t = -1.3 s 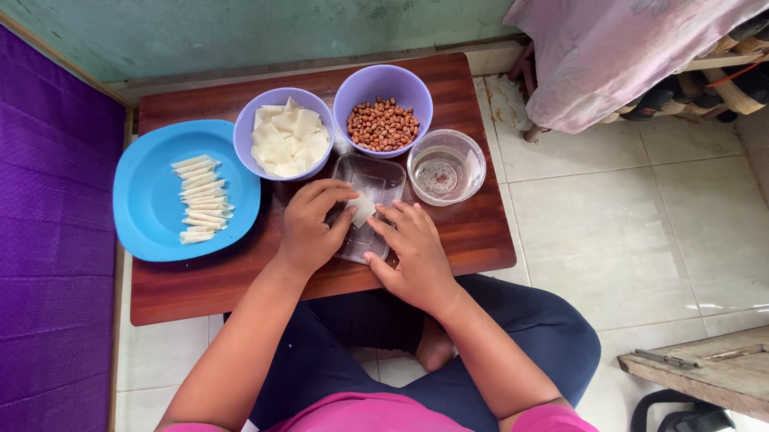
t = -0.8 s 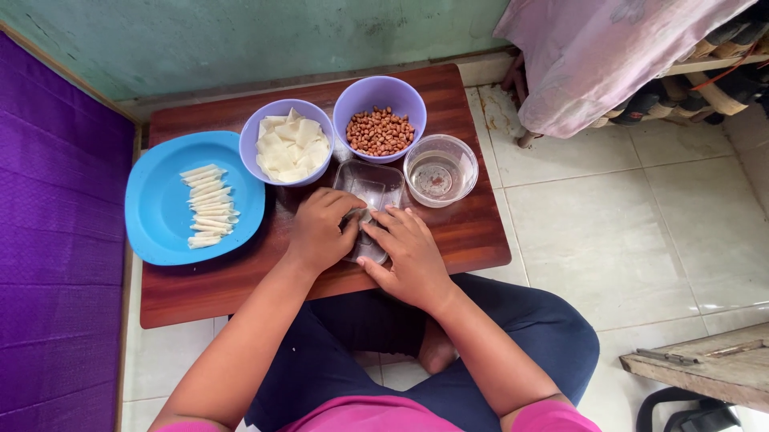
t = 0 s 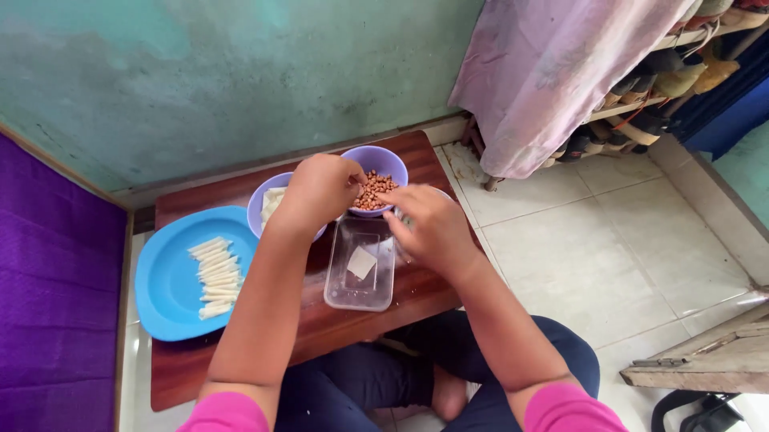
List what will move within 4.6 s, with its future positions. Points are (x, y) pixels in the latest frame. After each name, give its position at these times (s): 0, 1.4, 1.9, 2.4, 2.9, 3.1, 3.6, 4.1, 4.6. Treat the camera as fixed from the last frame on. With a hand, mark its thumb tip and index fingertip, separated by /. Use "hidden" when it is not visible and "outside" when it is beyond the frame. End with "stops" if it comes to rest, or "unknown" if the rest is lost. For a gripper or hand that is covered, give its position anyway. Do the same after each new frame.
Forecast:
pinch of reddish-brown peanuts: hidden hidden (347, 175) (367, 203) (392, 262) (374, 266) (375, 249) hidden hidden
left hand: (351, 189)/(353, 186) (352, 193)/(357, 197) (336, 176)/(351, 174) (354, 204)/(354, 205) (390, 262)/(387, 264) (372, 271)/(374, 267) (371, 251)/(375, 244) (375, 259)/(376, 255) (372, 258)/(374, 260)
right hand: (386, 215)/(383, 201) (375, 198)/(381, 204) (355, 187)/(356, 180) (366, 204)/(365, 200) (392, 259)/(392, 263) (378, 264)/(376, 266) (379, 257)/(376, 253) stops

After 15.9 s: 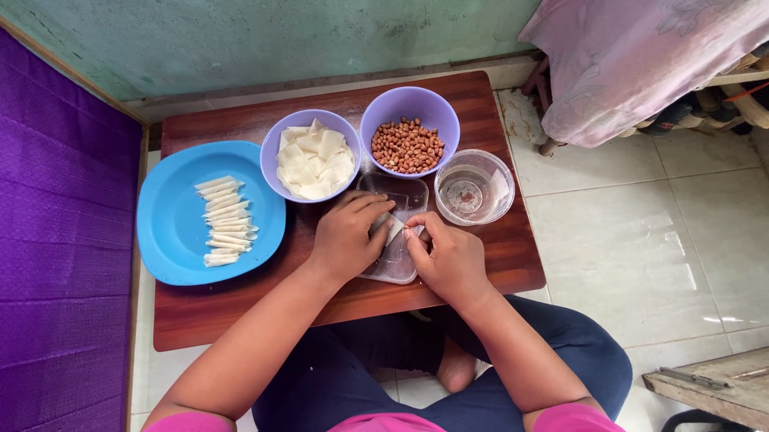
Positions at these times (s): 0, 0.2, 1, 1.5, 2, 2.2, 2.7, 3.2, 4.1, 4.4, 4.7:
left hand: (388, 222)/(393, 207) (386, 222)/(394, 210) (386, 215)/(397, 210) (393, 220)/(399, 215) (401, 232)/(400, 224) (404, 239)/(404, 219) (402, 235)/(391, 224) (399, 234)/(396, 216) stops
right hand: (410, 235)/(412, 225) (410, 234)/(411, 227) (409, 234)/(410, 228) (402, 241)/(403, 237) (399, 247)/(403, 246) (403, 248)/(406, 248) (406, 242)/(409, 240) (407, 232)/(409, 230) (405, 235)/(407, 234) stops

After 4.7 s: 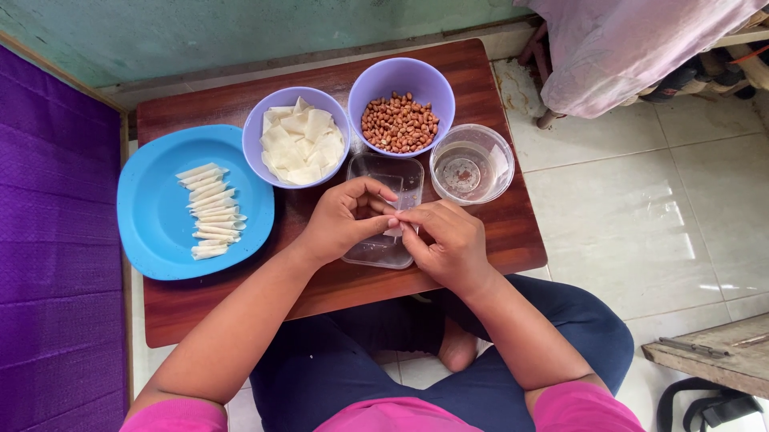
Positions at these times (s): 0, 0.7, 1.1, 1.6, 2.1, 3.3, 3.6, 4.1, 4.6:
left hand: (396, 223)/(394, 199) (396, 221)/(395, 200) (397, 217)/(398, 201) (401, 227)/(398, 208) (400, 225)/(397, 208) (396, 228)/(396, 217) (395, 229)/(397, 218) (394, 227)/(398, 215) (390, 225)/(396, 205)
right hand: (402, 220)/(397, 217) (401, 219)/(401, 218) (401, 219)/(403, 219) (402, 218)/(403, 222) (403, 216)/(401, 208) stops

